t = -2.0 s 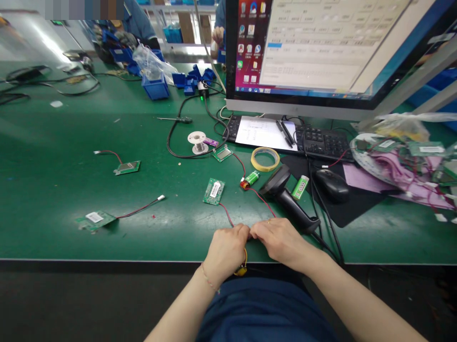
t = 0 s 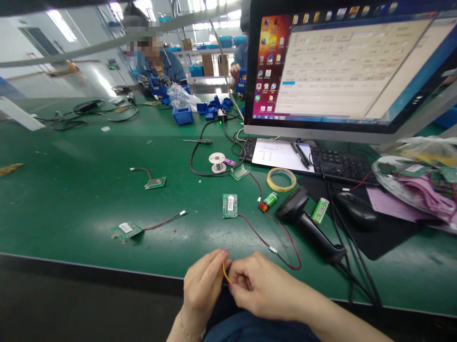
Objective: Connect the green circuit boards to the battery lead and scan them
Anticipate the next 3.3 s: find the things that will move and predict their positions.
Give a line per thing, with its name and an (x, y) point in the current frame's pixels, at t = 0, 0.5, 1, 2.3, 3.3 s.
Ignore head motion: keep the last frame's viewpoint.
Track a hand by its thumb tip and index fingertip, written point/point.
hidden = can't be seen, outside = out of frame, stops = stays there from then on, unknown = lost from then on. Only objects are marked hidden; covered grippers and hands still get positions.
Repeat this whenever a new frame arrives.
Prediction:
green circuit board with white barcode label and red lead: (230, 205) (230, 205) (233, 235) (236, 237) (237, 237)
yellow-orange test cable with white connector: (225, 272) (232, 271) (236, 282) stops
left hand: (222, 264)/(229, 256) (223, 259)/(228, 259) (230, 264)/(236, 264) (234, 262)/(243, 261) (237, 259)/(242, 262)
right hand: (238, 291)/(244, 300) (236, 223)/(230, 191) (247, 243)/(234, 222) (252, 247)/(236, 227) (249, 245)/(234, 227)

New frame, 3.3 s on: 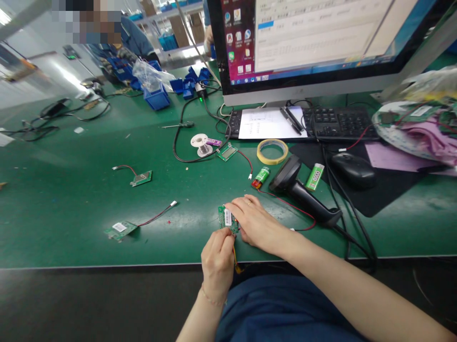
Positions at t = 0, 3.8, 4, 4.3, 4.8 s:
black handheld barcode scanner: (300, 191) (300, 191) (290, 185) (290, 205) (266, 248)
right hand: (243, 223)/(225, 209) (333, 176)/(337, 162) (300, 200)/(299, 176) (299, 226)/(287, 208) (308, 259)/(279, 253)

